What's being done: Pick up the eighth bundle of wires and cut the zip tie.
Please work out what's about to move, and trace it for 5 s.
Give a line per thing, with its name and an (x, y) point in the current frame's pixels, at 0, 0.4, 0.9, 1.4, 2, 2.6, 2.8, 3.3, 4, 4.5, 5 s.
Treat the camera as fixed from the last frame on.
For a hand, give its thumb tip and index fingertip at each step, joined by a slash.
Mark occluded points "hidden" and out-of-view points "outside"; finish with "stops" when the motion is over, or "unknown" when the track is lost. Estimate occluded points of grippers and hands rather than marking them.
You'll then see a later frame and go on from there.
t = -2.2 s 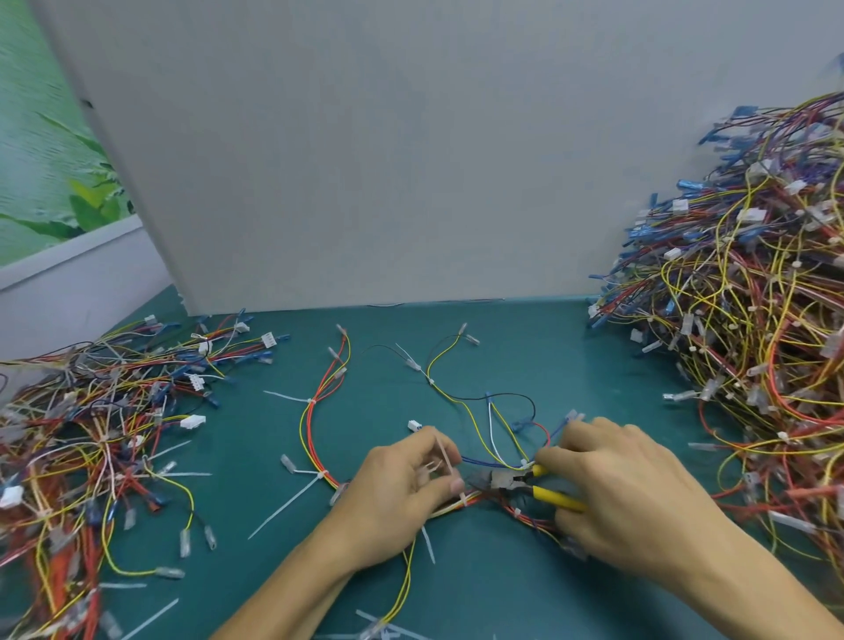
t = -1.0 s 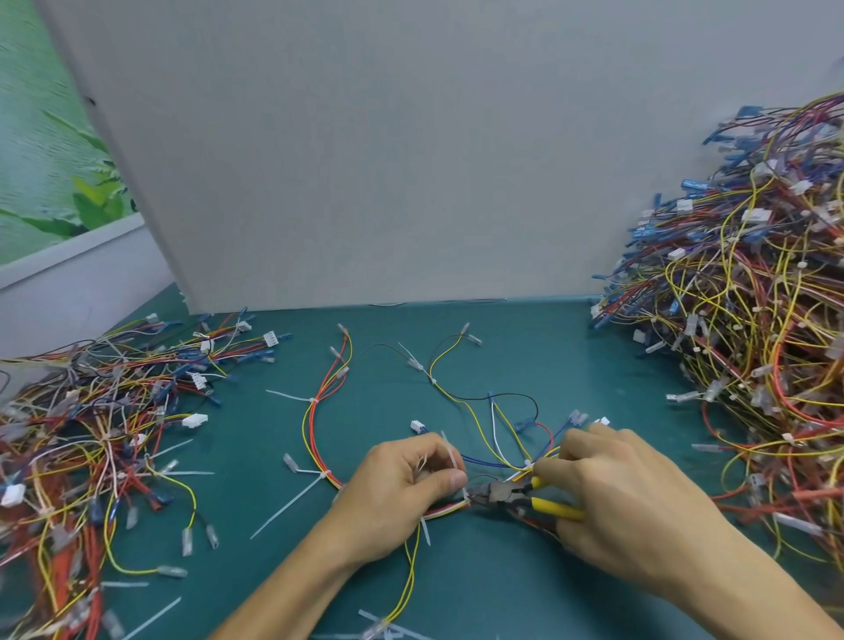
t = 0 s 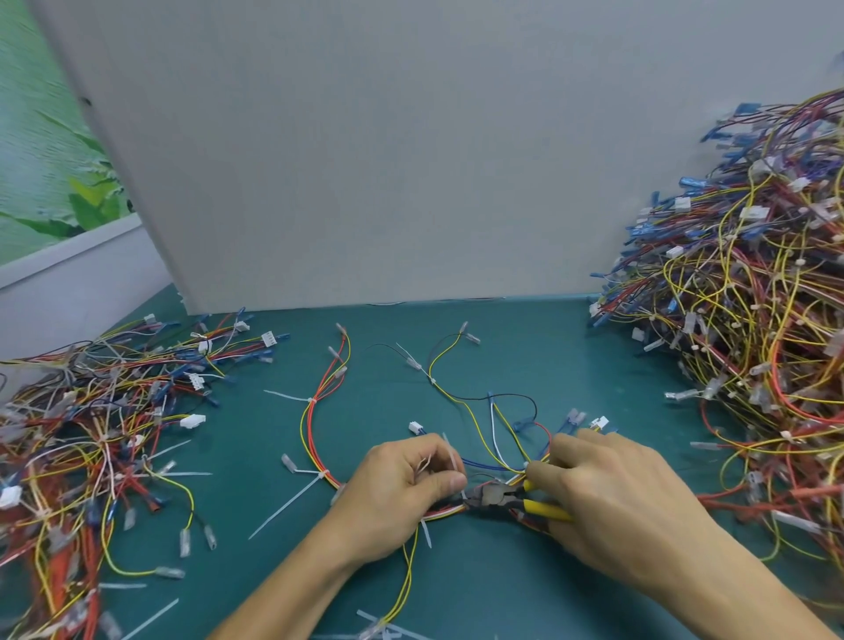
yellow-handled cutting pliers: (524, 500) (523, 503) (524, 500) (458, 457) (488, 445) (516, 490) (503, 496) (494, 501) stops
multicolored wire bundle: (429, 515) (428, 515) (428, 514) (407, 516) (446, 511) (435, 514) stops
bunch of cut white zip tie tails: (427, 463) (427, 463) (423, 452) (326, 403) (413, 488) (404, 458) stops
left hand: (464, 475)/(459, 485) (465, 475)/(464, 486) (455, 456)/(458, 474) (358, 436)/(356, 416) (448, 506)/(445, 500) (429, 477)/(430, 484) stops
right hand: (556, 555)/(576, 521) (530, 525)/(545, 502) (521, 496)/(534, 467) (467, 468)/(479, 471) (484, 462)/(502, 461) (527, 482)/(535, 470) (522, 487)/(520, 471) (518, 493)/(517, 481) (525, 488)/(520, 486) (533, 482)/(523, 483) (530, 483)/(527, 482)

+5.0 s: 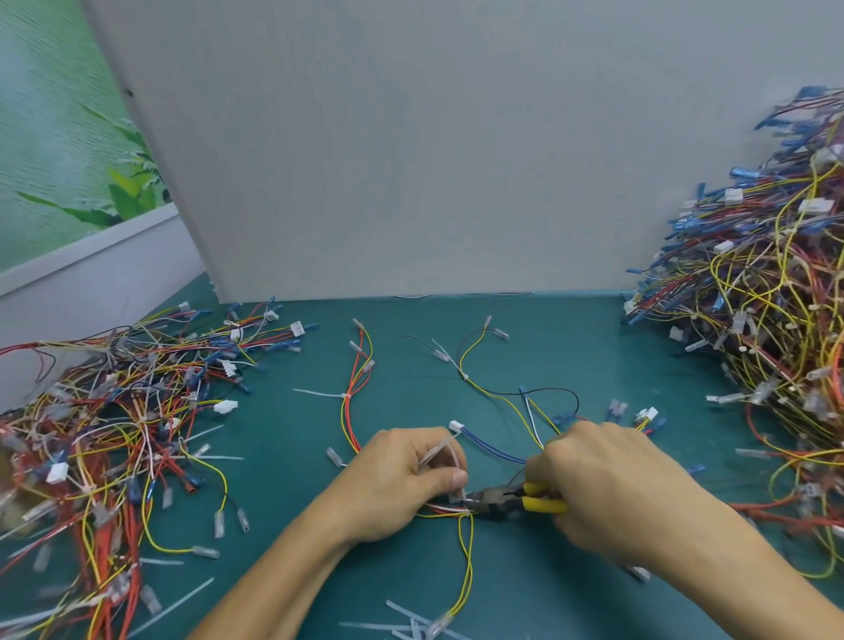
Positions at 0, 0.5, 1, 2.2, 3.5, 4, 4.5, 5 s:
yellow-handled cutting pliers: (524, 499) (486, 474) (508, 483) (539, 472) (499, 431) (508, 516) (486, 527) (481, 529)
multicolored wire bundle: (467, 511) (465, 508) (503, 501) (534, 513) (528, 520) (518, 525) (505, 522) (503, 524)
bunch of cut white zip tie tails: (431, 454) (329, 375) hidden (404, 489) (391, 488) (385, 481) stops
left hand: (461, 473)/(459, 482) (362, 389)/(370, 370) (358, 424)/(371, 414) (429, 518)/(421, 509) (426, 510)/(421, 503) (419, 501)/(416, 502) stops
right hand: (563, 483)/(561, 481) (485, 478)/(496, 465) (518, 487)/(527, 476) (535, 500)/(554, 481) (489, 453)/(491, 446) (529, 509)/(536, 494) (502, 519)/(516, 503) (495, 516)/(498, 499)

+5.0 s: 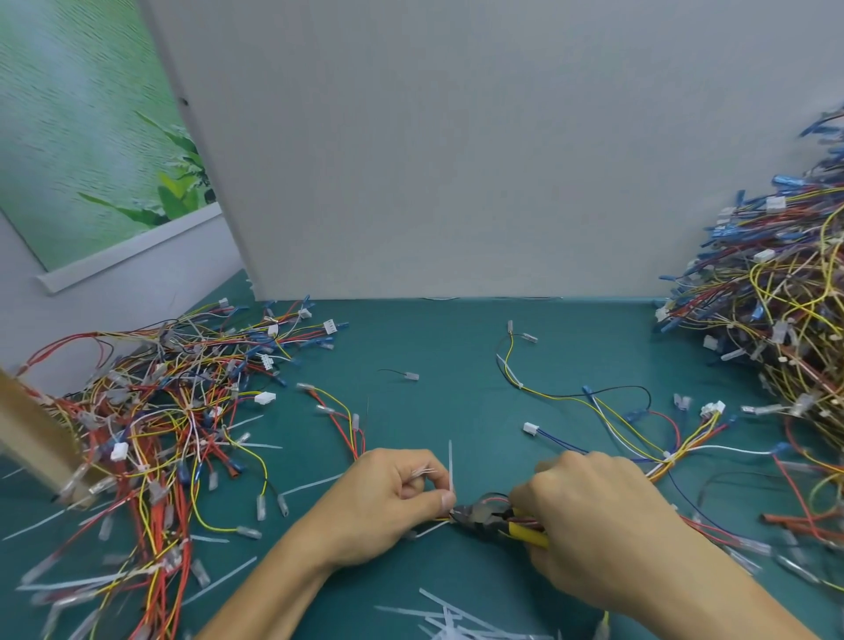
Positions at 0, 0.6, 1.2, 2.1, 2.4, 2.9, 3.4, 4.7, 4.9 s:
yellow-handled cutting pliers: (512, 525) (512, 525) (515, 522) (426, 499) (440, 492) (401, 454) (397, 435) (467, 412) (474, 437)
multicolored wire bundle: (534, 521) (534, 519) (530, 518) (563, 516) (574, 515) (595, 528) (606, 540) (581, 549) (580, 550)
bunch of cut white zip tie tails: (422, 471) (425, 473) (415, 464) (330, 439) (344, 445) (334, 482) hidden (378, 459) (369, 449)
left hand: (449, 492)/(443, 499) (455, 488)/(446, 497) (440, 472)/(428, 484) (352, 468)/(342, 471) (356, 471)/(342, 480) (375, 461)/(363, 475) (381, 425)/(373, 467) (405, 476)/(405, 458) (397, 480)/(404, 452)
right hand: (525, 514)/(529, 497) (532, 512)/(529, 503) (531, 514)/(533, 502) (433, 496)/(428, 480) (451, 497)/(446, 478) (404, 466)/(395, 439) (380, 440)/(398, 436) (428, 447)/(426, 425) (463, 486)/(469, 460)

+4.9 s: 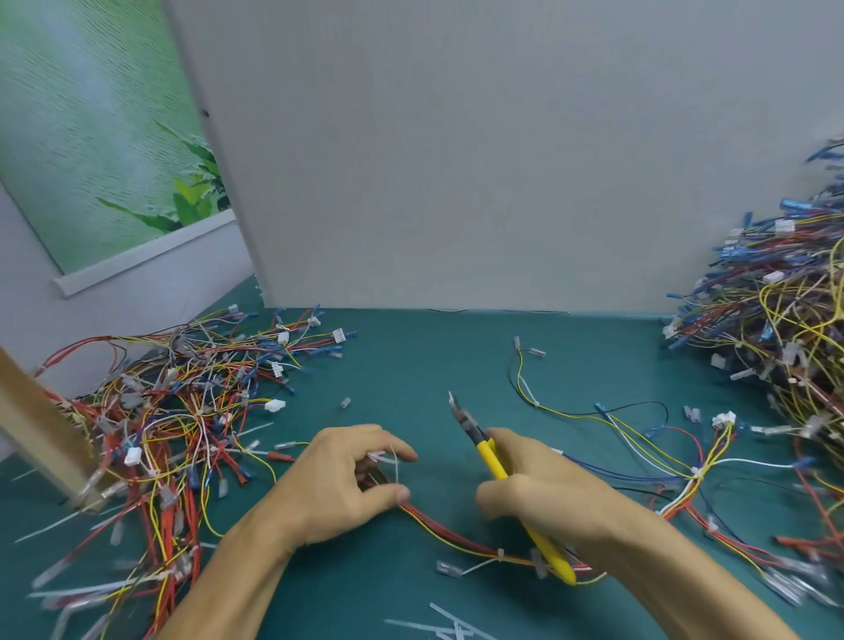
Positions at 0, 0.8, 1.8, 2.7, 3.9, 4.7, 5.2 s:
yellow-handled cutting pliers: (487, 450) (435, 507) (431, 506) (431, 504) (430, 508) (533, 473) (513, 389)
multicolored wire bundle: (593, 567) (603, 547) (601, 545) (602, 542) (607, 554) stops
bunch of cut white zip tie tails: (381, 459) (368, 457) (364, 454) (367, 449) (362, 426) (342, 411) (358, 425)
left hand: (408, 492)/(415, 463) (389, 471)/(385, 481) (388, 467)/(381, 478) (386, 469)/(377, 477) (377, 429)/(361, 449) (373, 401)/(354, 446) (396, 418)/(410, 425)
right hand: (477, 500)/(481, 474) (434, 516)/(455, 510) (440, 518)/(453, 509) (436, 526)/(462, 516) (434, 522)/(450, 510) (542, 489)/(556, 479) (541, 397)/(532, 382)

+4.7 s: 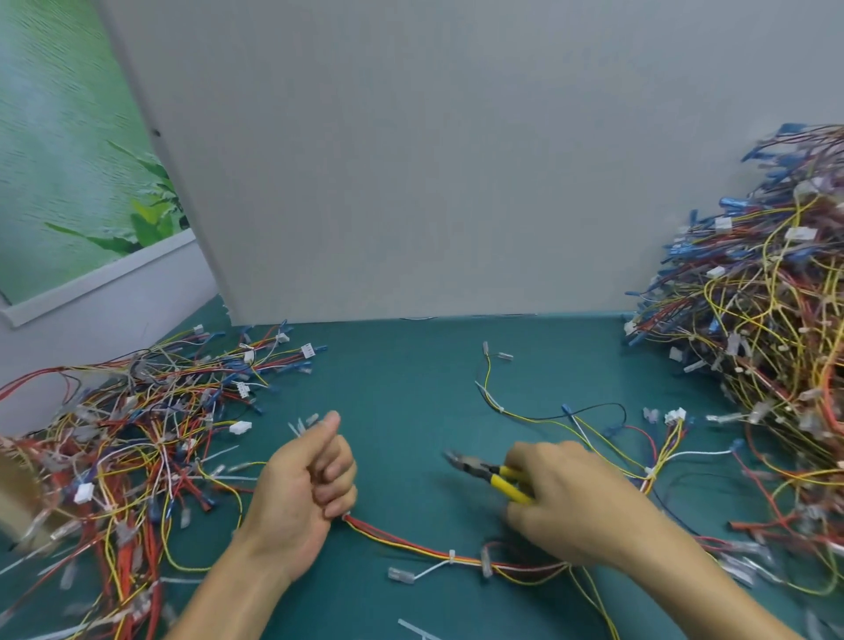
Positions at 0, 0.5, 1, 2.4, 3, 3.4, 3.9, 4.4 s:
yellow-handled cutting pliers: (498, 478) (480, 394) (460, 445) (501, 472) (523, 432) (530, 475) (516, 489) (509, 492)
multicolored wire bundle: (567, 565) (568, 555) (572, 567) (557, 582) stops
bunch of cut white zip tie tails: (302, 430) (322, 443) (436, 481) (422, 477) (448, 463) (440, 464) stops
left hand: (335, 417)/(316, 465) (361, 433)/(376, 439) (452, 492)/(455, 472) (438, 482)/(446, 476) (463, 462)/(461, 470) (458, 452)/(462, 464) (458, 461)/(460, 472) (458, 461)/(459, 471)
right hand: (507, 494)/(521, 482) (507, 401)/(497, 386) (460, 462)/(469, 462) (516, 475)/(504, 461) (532, 439)/(545, 438) (559, 470)/(557, 472) (541, 486)/(533, 481) (534, 484)/(527, 485)

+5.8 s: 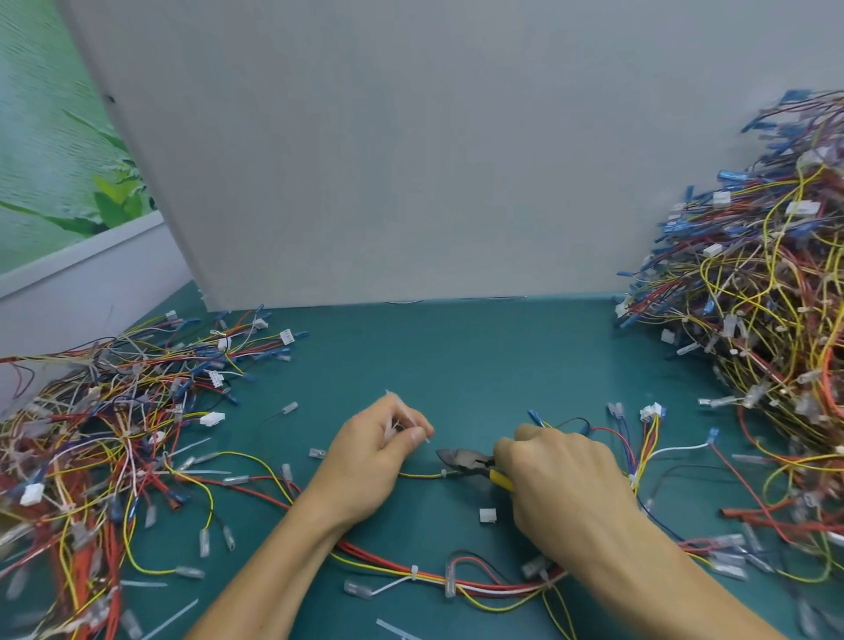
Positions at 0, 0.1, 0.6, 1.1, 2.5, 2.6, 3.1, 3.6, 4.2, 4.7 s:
yellow-handled cutting pliers: (496, 471) (491, 463) (506, 427) (550, 387) (589, 408) (599, 376) (584, 419) (646, 290) (654, 275) (497, 333)
multicolored wire bundle: (545, 581) (545, 581) (545, 581) (545, 581) (531, 527) (535, 501) (534, 523) (526, 391) (506, 345) (442, 421)
bunch of cut white zip tie tails: (393, 422) (379, 411) (376, 400) (495, 564) hidden hidden hidden hidden hidden hidden
left hand: (416, 431)/(422, 434) (415, 424)/(418, 426) (390, 389)/(398, 409) (483, 556)/(485, 571) (370, 443)/(351, 479) (382, 406)/(376, 430) (398, 429)/(396, 448) (383, 309)/(386, 298) (344, 295)/(344, 282) (354, 326)/(351, 311)
right hand: (514, 467)/(507, 467) (512, 466)/(512, 464) (497, 439)/(505, 439) (533, 406)/(540, 406) (594, 429)/(611, 425) (595, 395)/(614, 405) (584, 422)/(602, 429) (606, 293)/(607, 321) (609, 257)/(619, 263) (481, 334)/(495, 345)

